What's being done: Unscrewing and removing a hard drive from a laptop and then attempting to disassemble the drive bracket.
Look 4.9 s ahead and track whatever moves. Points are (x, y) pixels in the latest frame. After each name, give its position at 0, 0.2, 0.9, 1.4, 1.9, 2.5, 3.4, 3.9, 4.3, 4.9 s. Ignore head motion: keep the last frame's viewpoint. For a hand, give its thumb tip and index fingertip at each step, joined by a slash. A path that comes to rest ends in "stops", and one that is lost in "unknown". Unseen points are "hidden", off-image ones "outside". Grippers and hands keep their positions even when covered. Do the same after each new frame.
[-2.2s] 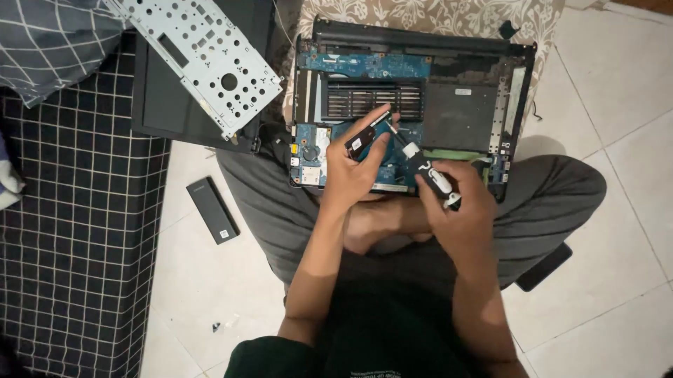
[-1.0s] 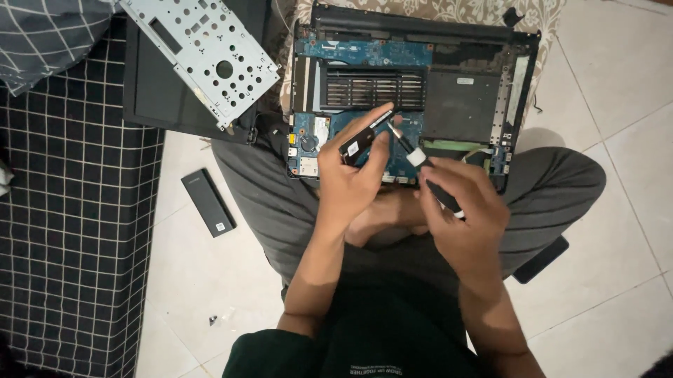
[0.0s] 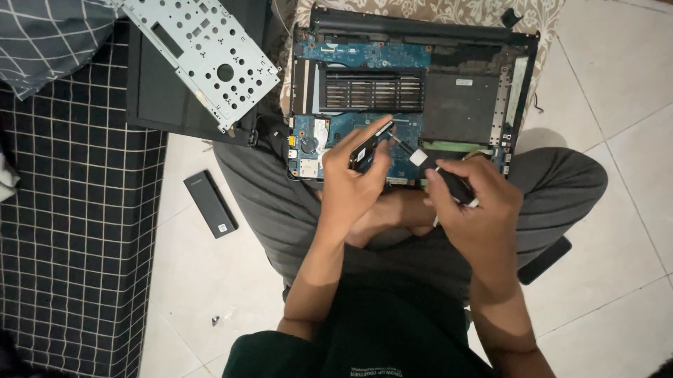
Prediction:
blue and black hard drive: (371, 147) (369, 144) (372, 148) (374, 177) (369, 199) (357, 180) (357, 169) (351, 164) (356, 157) (364, 140)
black and white screwdriver: (435, 172) (431, 173) (434, 174) (453, 204) (453, 220) (426, 214) (428, 194) (421, 189) (422, 182) (422, 150)
left hand: (383, 143)/(390, 116) (382, 140)/(388, 111) (386, 145)/(394, 116) (391, 163)/(402, 138) (386, 179)/(401, 155) (380, 172)/(384, 145) (373, 165)/(382, 137) (365, 159)/(375, 133) (372, 157)/(381, 129) (365, 144)/(371, 116)
right hand: (432, 170)/(434, 165) (414, 181)/(435, 161) (427, 174)/(432, 163) (448, 199)/(465, 192) (453, 216)/(469, 222) (417, 229)/(421, 205) (411, 200)/(421, 184) (409, 198)/(437, 172) (404, 191)/(425, 160) (413, 165)/(418, 126)

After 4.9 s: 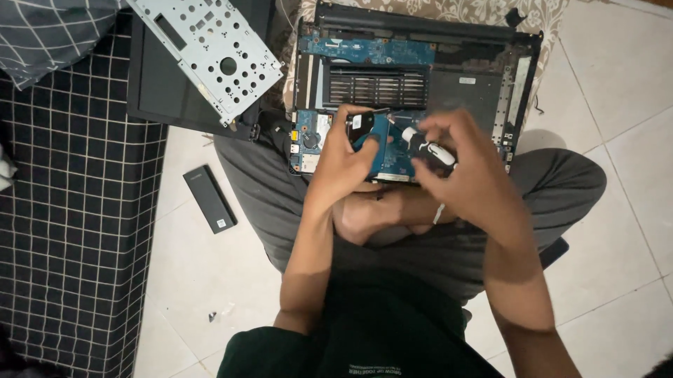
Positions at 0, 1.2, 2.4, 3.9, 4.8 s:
blue and black hard drive: (368, 136) (372, 134) (375, 140) (381, 125) (380, 172)
black and white screwdriver: (426, 147) (427, 120) (432, 126) (445, 117) (459, 161)
left hand: (369, 140)/(376, 113) (377, 123)/(356, 98) (372, 127)/(383, 113) (375, 117)/(379, 103) (388, 156)/(396, 128)
right hand: (417, 162)/(423, 123) (421, 129)/(418, 97) (420, 125)/(427, 123) (434, 123)/(443, 102) (414, 153)/(416, 139)

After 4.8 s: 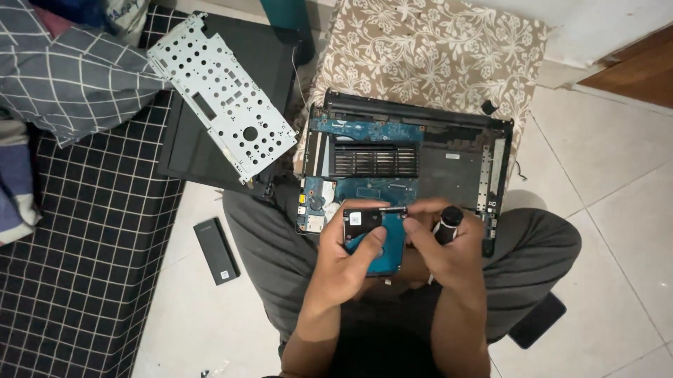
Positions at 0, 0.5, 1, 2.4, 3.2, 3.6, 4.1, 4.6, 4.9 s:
blue and black hard drive: (375, 239) (366, 257) (360, 269) (318, 236) (335, 230) (360, 237) (361, 235) (361, 233) (344, 224)
black and white screwdriver: (445, 228) (435, 245) (431, 255) (507, 205) (507, 212) (463, 250) (432, 254) (432, 268) (429, 294)
left hand: (382, 226)/(388, 203) (378, 245)/(378, 229) (363, 263)/(370, 241) (309, 230)/(314, 201) (325, 236)/(320, 191) (345, 244)/(346, 202) (345, 263)/(351, 195) (352, 268)/(345, 190) (347, 279)/(308, 193)
right hand: (406, 220)/(407, 208) (402, 234)/(399, 234) (395, 249)/(394, 240) (537, 194)/(505, 199) (541, 211)/(519, 207) (478, 259)/(476, 245) (434, 265)/(443, 251) (437, 276)/(438, 262) (434, 302)/(434, 289)

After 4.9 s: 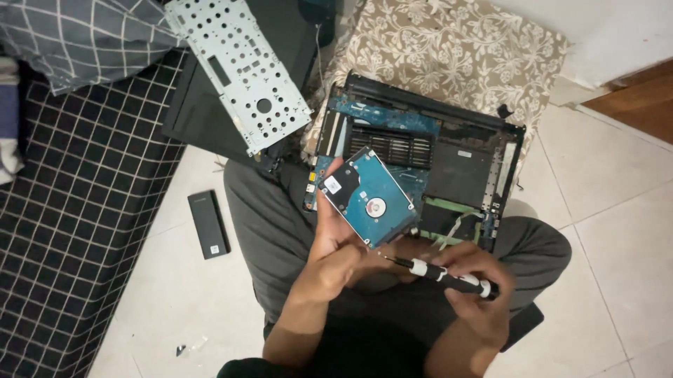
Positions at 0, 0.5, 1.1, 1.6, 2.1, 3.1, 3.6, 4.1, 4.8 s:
blue and black hard drive: (369, 197) (366, 202) (374, 206) (374, 209) stops
left hand: (366, 251)/(336, 162) (368, 251)/(328, 165) (377, 257)/(332, 172) (380, 252)/(338, 168) (376, 261)/(348, 169) (378, 259)/(344, 170) (381, 257)/(343, 171) (377, 262)/(348, 169) (377, 263)/(346, 170)

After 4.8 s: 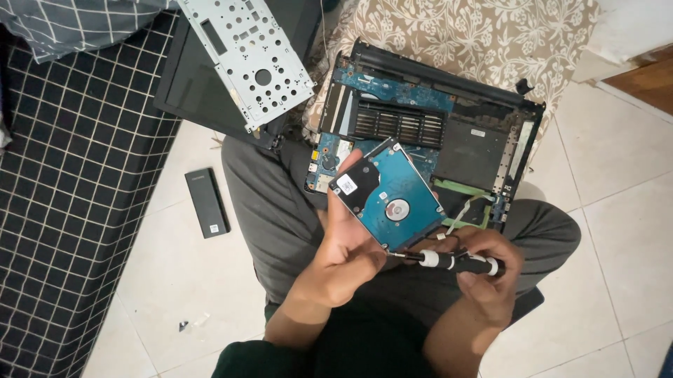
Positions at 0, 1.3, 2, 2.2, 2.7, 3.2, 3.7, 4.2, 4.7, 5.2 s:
blue and black hard drive: (388, 196) (390, 181) (396, 196) (399, 198) (398, 200) (396, 198) (398, 183) (389, 174) (384, 175) (383, 176)
black and white screwdriver: (450, 261) (478, 272) (485, 290) (485, 294) (484, 293) (486, 292) (462, 285) (440, 268) (450, 275) (457, 282)
left hand: (386, 252)/(354, 151) (393, 230)/(363, 139) (399, 250)/(365, 148) (397, 253)/(368, 151) (393, 256)/(367, 153) (399, 255)/(364, 155) (392, 209)/(377, 146) (382, 195)/(376, 144) (375, 200)/(373, 157) (374, 203)/(370, 160)
right hand: (460, 270)/(461, 253) (480, 295)/(524, 279) (495, 299)/(510, 284) (497, 302)/(511, 288) (493, 304)/(509, 288) (495, 304)/(508, 286) (440, 296)/(470, 275) (432, 296)/(427, 271) (441, 291)/(455, 276) (450, 298)/(465, 282)

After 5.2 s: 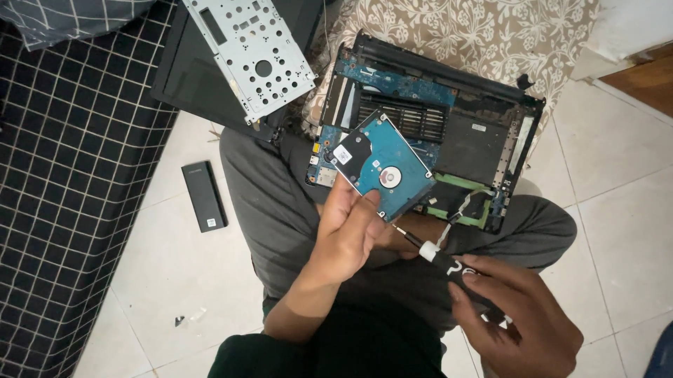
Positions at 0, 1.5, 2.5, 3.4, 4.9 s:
blue and black hard drive: (383, 167) (388, 175) (386, 178) (388, 177) (373, 185)
black and white screwdriver: (456, 272) (462, 253) (464, 270) (462, 272) (430, 269)
left hand: (373, 194)/(370, 151) (392, 225)/(383, 153) (392, 230)/(383, 159) (395, 226)/(386, 154) (377, 209)/(369, 252)
right hand: (449, 289)/(465, 272) (469, 249)/(480, 243) (468, 268)/(489, 260) (464, 271)/(485, 266) (421, 307)/(417, 272)

